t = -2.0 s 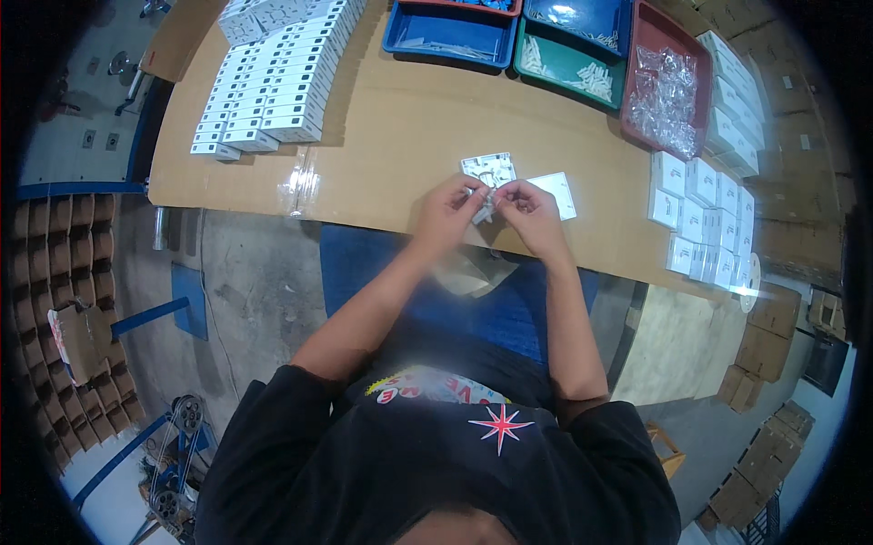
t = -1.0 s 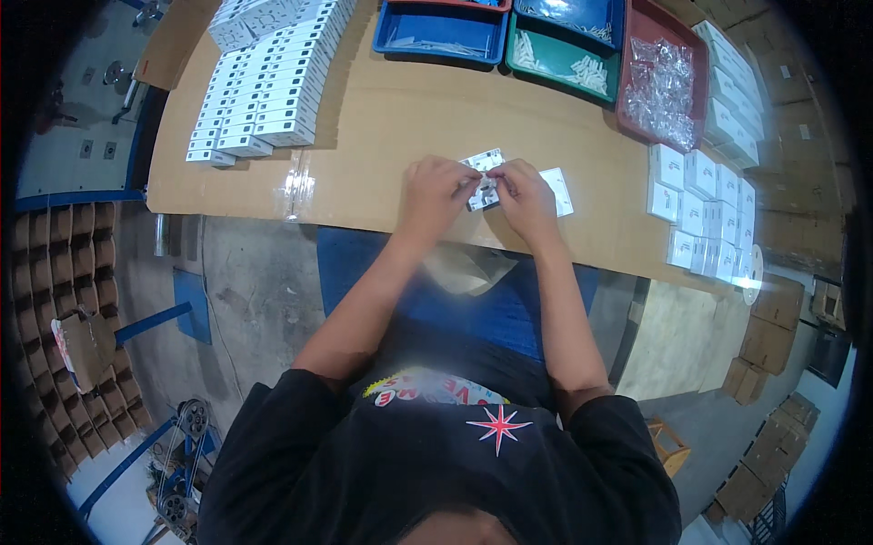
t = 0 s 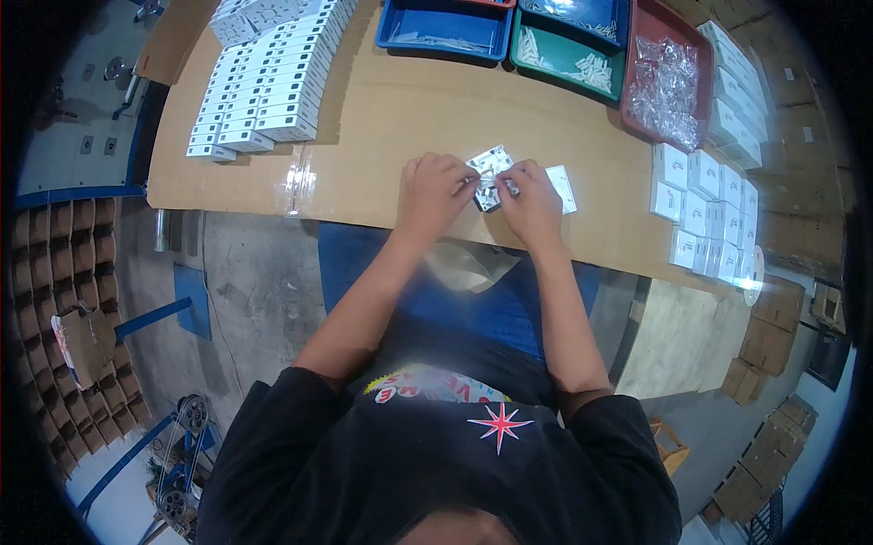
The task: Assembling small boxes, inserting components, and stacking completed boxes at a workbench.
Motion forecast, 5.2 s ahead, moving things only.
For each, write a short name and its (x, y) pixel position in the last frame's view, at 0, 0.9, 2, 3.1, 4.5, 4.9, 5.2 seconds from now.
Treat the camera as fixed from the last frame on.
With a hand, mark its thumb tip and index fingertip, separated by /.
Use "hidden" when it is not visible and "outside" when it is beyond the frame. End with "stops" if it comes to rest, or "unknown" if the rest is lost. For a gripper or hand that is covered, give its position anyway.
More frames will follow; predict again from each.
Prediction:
left hand: (474, 185)/(472, 178) (484, 193)/(478, 183) (475, 184)/(470, 177) (468, 179)/(467, 159) (470, 183)/(470, 163) stops

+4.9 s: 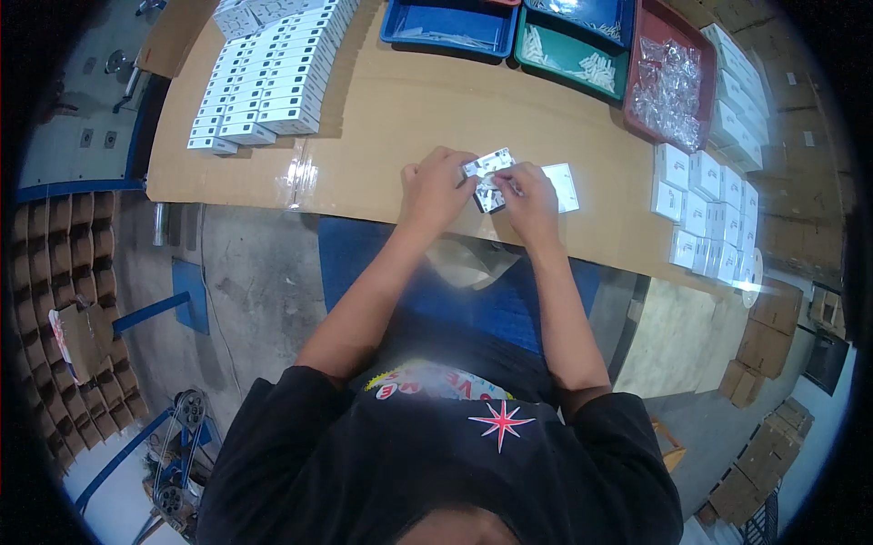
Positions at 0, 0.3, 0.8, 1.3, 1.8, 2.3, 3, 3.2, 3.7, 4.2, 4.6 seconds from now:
small blue plastic component: hidden hidden hidden hidden hidden outside (508, 113) (507, 154) (510, 159) (510, 153) (508, 148)
left hand: (474, 180)/(474, 162) (475, 182)/(473, 163) (481, 187)/(474, 161) (488, 210)/(474, 155) (494, 224)/(483, 162) (497, 208)/(480, 143) (481, 207)/(473, 146) stops
right hand: (497, 182)/(502, 179) (500, 191)/(502, 183) (515, 197)/(511, 174) (516, 84)/(511, 75) outside outside (514, 120)/(507, 104) (519, 157)/(503, 146) (528, 162)/(502, 153) (526, 157)/(505, 149) (499, 165)/(509, 137)

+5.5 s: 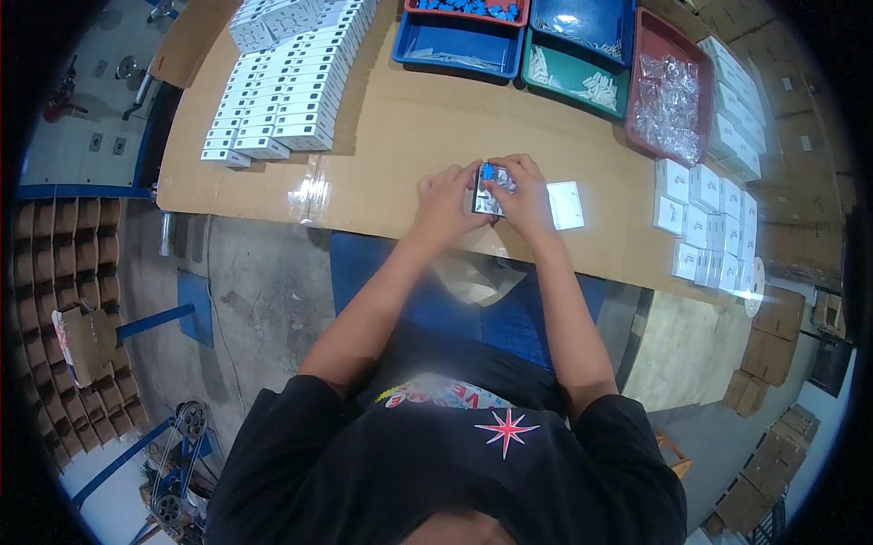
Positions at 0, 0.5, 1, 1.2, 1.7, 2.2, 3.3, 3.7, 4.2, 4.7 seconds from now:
white square box base: (496, 191) (495, 191) (497, 189) (496, 191) (501, 189) (489, 187) (474, 197) (485, 205) stops
white square lid with logo: (563, 206) (563, 206) (563, 206) (563, 206) (559, 207) (575, 192) (504, 198) (494, 197) (487, 199) (485, 196)
small blue plastic component: (487, 172) (487, 172) (485, 171) (485, 173) (486, 171) (469, 167) (470, 176) hidden hidden hidden
left hand: (491, 220)/(481, 163) (490, 222)/(481, 164) (485, 219)/(480, 165) (487, 221)/(479, 167) (490, 219)/(477, 163) (484, 206)/(470, 157) (456, 169)/(481, 164) (466, 173)/(490, 172) (467, 176)/(492, 173) (464, 171)/(498, 176)
right hand: (490, 185)/(494, 165) (489, 188)/(493, 168) (486, 193)/(490, 168) (496, 191)/(501, 164) (561, 206)/(573, 203) (604, 178)/(554, 165) (523, 189)/(522, 173) (514, 192)/(517, 175) (496, 219)/(508, 176) (493, 229)/(508, 172)

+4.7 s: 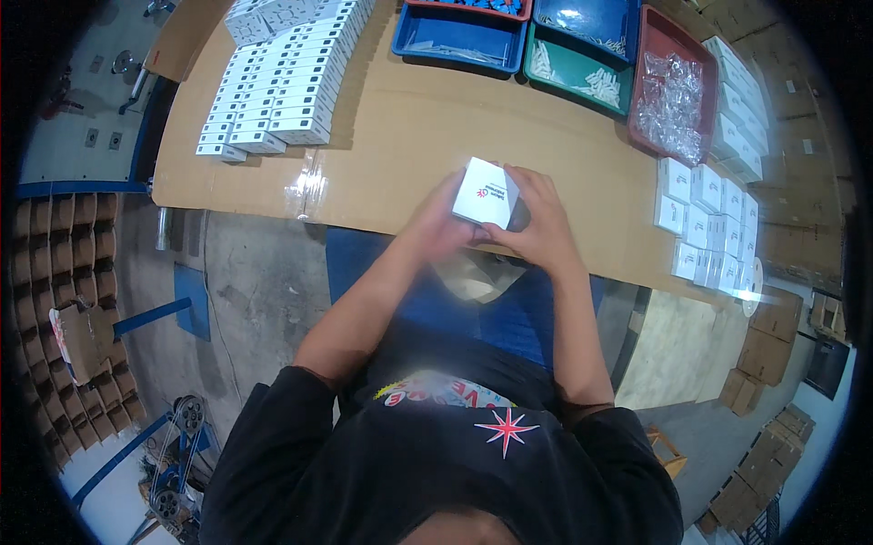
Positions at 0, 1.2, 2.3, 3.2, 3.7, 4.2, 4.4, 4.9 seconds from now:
white square box base: (482, 196) (484, 198) (483, 191) (494, 192) (501, 197) (487, 189) (478, 174) (438, 81)
white square lid with logo: (486, 193) (488, 196) (483, 187) (494, 197) (499, 206) (486, 193) (478, 178) (441, 77)
left hand: (463, 166)/(498, 171) (463, 164)/(500, 169) (471, 185)/(488, 180) (474, 180)/(485, 177) (483, 190)/(495, 185) (465, 178)/(480, 171) (448, 168)/(473, 155) (377, 222)/(386, 214)
right hand: (492, 226)/(508, 168) (496, 228)/(510, 172) (496, 205)/(491, 204) (507, 196)/(494, 191) (520, 194)/(502, 192) (504, 188)/(511, 179) (476, 206)/(506, 179) (459, 102)/(456, 97)

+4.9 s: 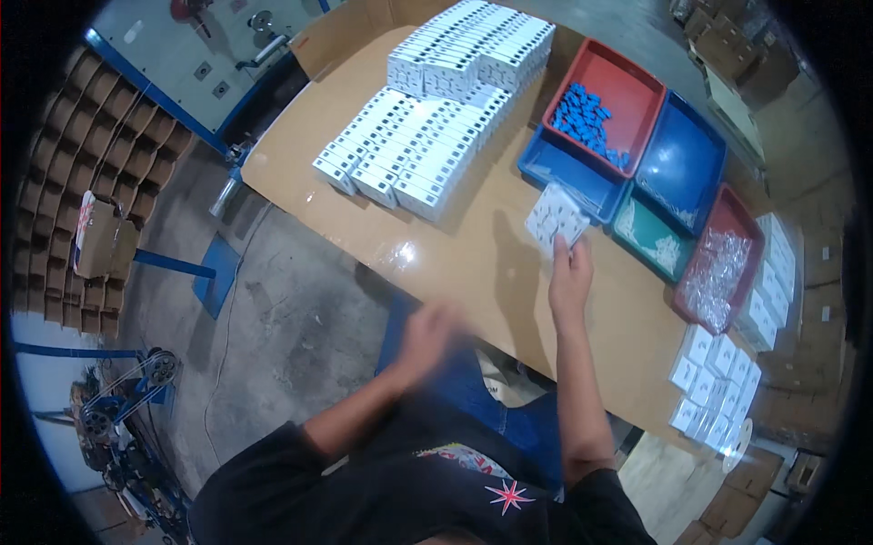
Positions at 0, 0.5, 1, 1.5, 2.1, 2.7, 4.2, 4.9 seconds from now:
white square box base: (557, 221) (503, 84) (499, 79) (497, 78) (490, 77) hidden hidden hidden
white square lid with logo: (559, 218) (506, 80) (500, 75) (498, 74) (491, 74) hidden hidden hidden
closed white square box with logo: (686, 375) (686, 375) (686, 375) (686, 375) (686, 375) (686, 375) (666, 373) (569, 325)
left hand: (452, 310)/(461, 305) (435, 312)/(434, 316) (431, 312)/(431, 320) (431, 313)/(430, 322) (425, 309)/(426, 321) (476, 363)/(469, 357) (493, 372)/(492, 366) (549, 306)/(562, 302)
right hand: (558, 238)/(555, 231) (516, 102)/(529, 97) (511, 92)/(525, 88) (508, 89)/(524, 87) (568, 197)/(571, 192) (672, 375)/(676, 372) (646, 372)/(665, 381) (550, 344)/(578, 332)

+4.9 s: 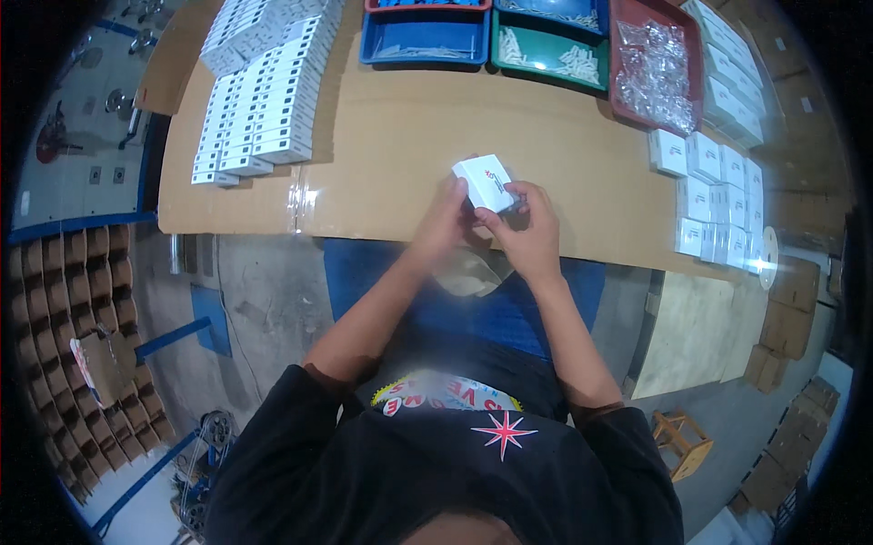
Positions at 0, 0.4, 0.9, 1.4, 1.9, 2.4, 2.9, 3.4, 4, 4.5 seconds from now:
closed white square box with logo: (484, 184) (465, 186) (468, 201) (462, 207) (466, 209) (469, 215) (471, 237) (469, 247) stops
left hand: (459, 175)/(479, 164) (441, 168)/(468, 163) (434, 169)/(484, 175) (433, 170)/(484, 190) (447, 174)/(487, 188) (461, 187)/(489, 192) (479, 210)/(498, 210) (482, 216)/(500, 220) (481, 222)/(498, 227) (484, 227)/(500, 232)
right hand: (481, 214)/(510, 188) (480, 225)/(486, 196) (477, 235)/(486, 197) (472, 239)/(482, 208) (473, 244)/(479, 191) (475, 245)/(464, 213) (470, 258)/(457, 227) (465, 255)/(454, 233) (463, 256)/(464, 236) (464, 260)/(467, 236)

